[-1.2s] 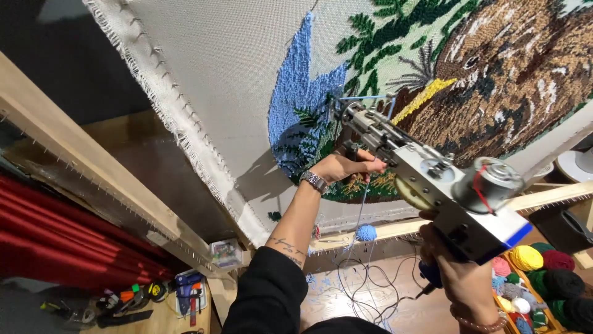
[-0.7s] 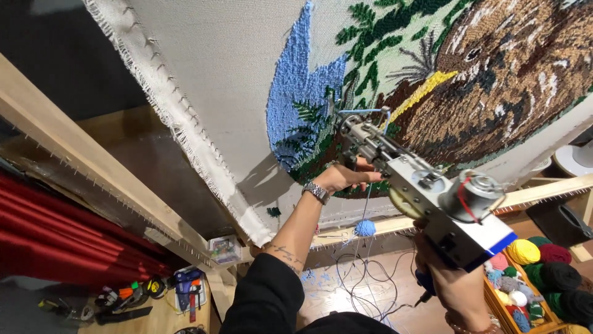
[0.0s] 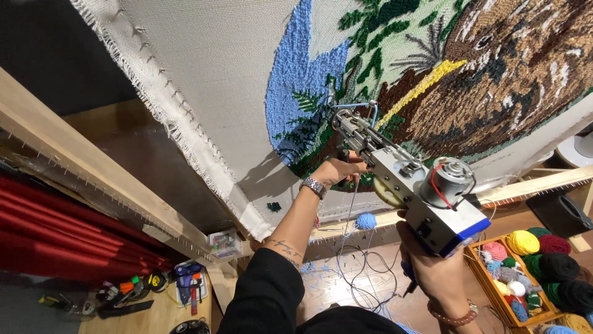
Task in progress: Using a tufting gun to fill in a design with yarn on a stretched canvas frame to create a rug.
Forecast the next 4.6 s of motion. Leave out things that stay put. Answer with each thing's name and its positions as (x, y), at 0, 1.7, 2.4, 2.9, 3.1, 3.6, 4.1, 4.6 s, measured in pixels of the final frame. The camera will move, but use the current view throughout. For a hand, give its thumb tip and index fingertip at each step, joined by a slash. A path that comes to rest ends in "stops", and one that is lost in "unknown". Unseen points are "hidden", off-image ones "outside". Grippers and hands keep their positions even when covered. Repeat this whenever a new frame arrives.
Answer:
silver and blue tufting gun: (412, 186) (394, 160) (397, 153) (414, 160) (433, 169) (459, 187) (463, 190) (456, 189)
left hand: (368, 166)/(365, 174) (353, 138)/(350, 138) (354, 132)/(349, 143) (367, 139)/(359, 149) (381, 146)/(383, 149) (398, 158)/(387, 166) (330, 108)/(337, 111) (342, 140)/(347, 143)
right hand: (400, 232)/(406, 212) (381, 218)/(385, 196) (388, 210)/(403, 195) (401, 214)/(406, 205) (427, 227)/(427, 214) (449, 249)/(442, 231) (451, 247)/(447, 227) (442, 246)/(440, 260)

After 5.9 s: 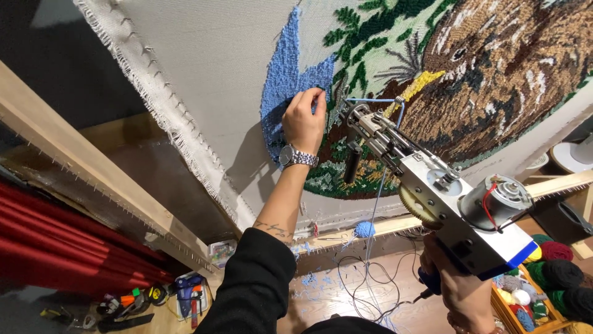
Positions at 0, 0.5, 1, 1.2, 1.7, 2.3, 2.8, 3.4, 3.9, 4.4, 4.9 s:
silver and blue tufting gun: (439, 193) (440, 192) (442, 197) (437, 196) (432, 198) (434, 194) (432, 195) (426, 193) (427, 192) (425, 195) (418, 192)
left hand: (321, 94)/(321, 92) (324, 101)/(319, 95) (315, 94)/(317, 93) (304, 101)/(308, 99) (318, 99)/(316, 95) (316, 113)/(310, 110) (305, 106)/(307, 107) (312, 102)/(312, 97) (342, 155)/(343, 147) (373, 177)/(357, 182) (373, 177)/(359, 186)
right hand: (429, 244)/(431, 259) (429, 242)/(432, 241) (430, 242)/(435, 258) (438, 260)/(439, 261) (428, 246)/(425, 238) (425, 242)/(426, 231) (428, 244)/(424, 231) (427, 254)/(425, 249) (422, 251)/(425, 248) (422, 244)/(440, 255) (418, 243)/(420, 239)

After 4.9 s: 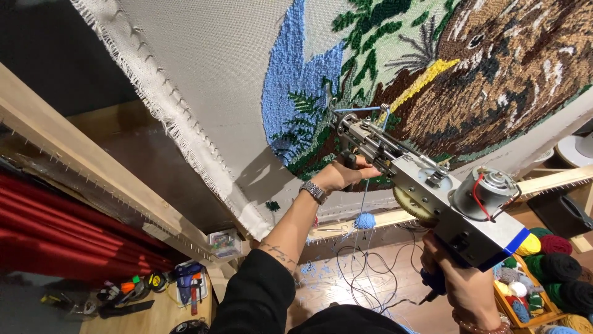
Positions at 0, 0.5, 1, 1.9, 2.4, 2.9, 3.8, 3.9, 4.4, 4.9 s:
silver and blue tufting gun: (428, 188) (415, 187) (402, 179) (381, 161) (383, 158) (384, 159) (386, 151) (385, 149) (417, 162) (452, 174)
left hand: (380, 171)/(365, 179) (375, 169)/(361, 177) (363, 160)/(351, 162) (344, 146)/(353, 140) (346, 141)/(337, 141) (347, 137)/(338, 138) (344, 131)/(336, 133) (344, 130)/(337, 131) (368, 142)/(364, 153) (391, 150)/(393, 154)
right hand: (427, 242)/(428, 238) (413, 234)/(413, 219) (398, 232)/(402, 219) (367, 206)/(381, 187) (371, 204)/(385, 185) (373, 213)/(382, 192) (377, 190)/(388, 178) (378, 189)/(388, 181) (409, 207)/(416, 212) (443, 220)/(464, 237)

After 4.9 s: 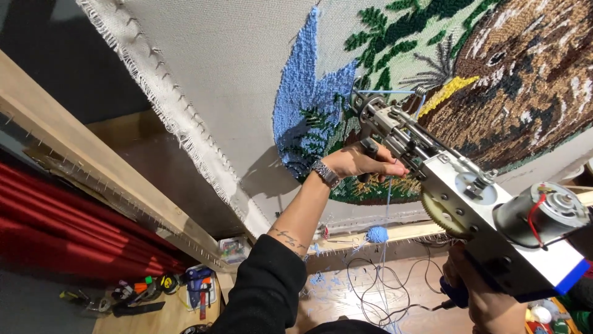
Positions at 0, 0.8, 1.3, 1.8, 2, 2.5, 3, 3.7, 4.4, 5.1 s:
silver and blue tufting gun: (465, 199) (481, 204) (512, 208) (491, 211) (490, 215) (483, 217) (447, 213) (439, 212) (425, 205) (394, 182)
left hand: (400, 170)/(403, 174) (409, 169)/(398, 177) (383, 140)/(373, 122) (318, 98)/(317, 96) (335, 126)/(327, 124) (323, 128)/(323, 126) (361, 193)/(360, 163) (384, 185)/(380, 183) (382, 181)/(360, 180) (348, 146)/(353, 152)
right hand: (454, 248)/(477, 268) (464, 249)/(475, 274) (486, 253)/(499, 283) (479, 285)/(480, 273) (471, 264)/(485, 296) (463, 270)/(477, 301) (435, 273)/(446, 275) (426, 263)/(430, 261) (415, 256)/(420, 273) (392, 237)/(380, 220)

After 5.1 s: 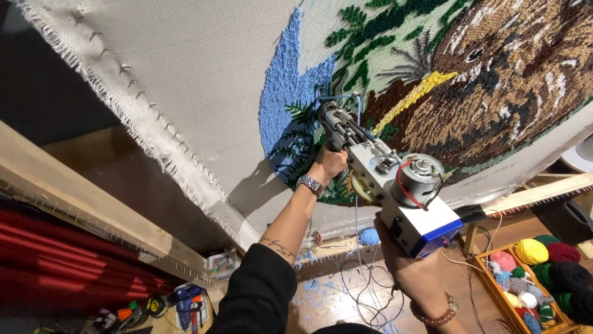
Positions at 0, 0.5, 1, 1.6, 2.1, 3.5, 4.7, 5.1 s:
silver and blue tufting gun: (387, 181) (384, 178) (398, 177) (448, 197) (420, 206) (384, 179) (392, 168) (395, 165)
left hand: (338, 147)/(344, 153) (332, 142)/(339, 146) (350, 151)/(343, 151) (385, 164)/(374, 174) (376, 184)/(361, 187) (341, 164)/(335, 167) (351, 144)/(359, 138) (351, 145)/(339, 143)
right hand: (393, 237)/(380, 221) (380, 239)/(382, 218) (390, 232)/(396, 230) (436, 253)/(449, 287) (423, 272)/(426, 266) (378, 235)/(382, 216) (385, 226)/(398, 212) (389, 231)/(398, 215)

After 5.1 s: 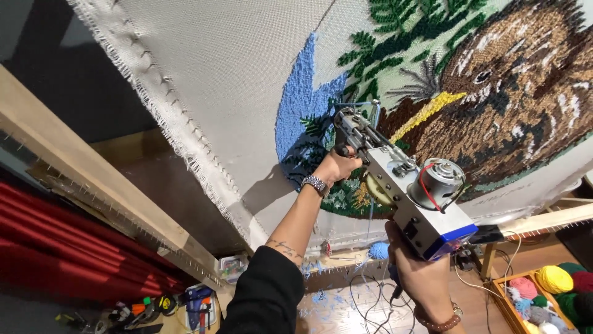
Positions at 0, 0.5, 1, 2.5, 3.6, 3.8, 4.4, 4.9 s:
silver and blue tufting gun: (400, 184) (400, 176) (434, 191) (441, 222) (398, 197) (396, 194) (404, 186) (414, 190)
left hand: (359, 162)/(347, 159) (358, 155)/(360, 150) (387, 174)/(385, 175) (389, 195)/(381, 202) (359, 177)/(358, 179) (358, 174)/(356, 177) (369, 158)/(369, 163) (370, 168)/(367, 178)
right hand: (391, 248)/(402, 233) (386, 233)/(393, 228) (432, 252)/(436, 245) (443, 282)/(442, 269) (392, 250)/(404, 228) (389, 249)/(397, 231) (394, 244)/(403, 228) (406, 250)/(414, 240)

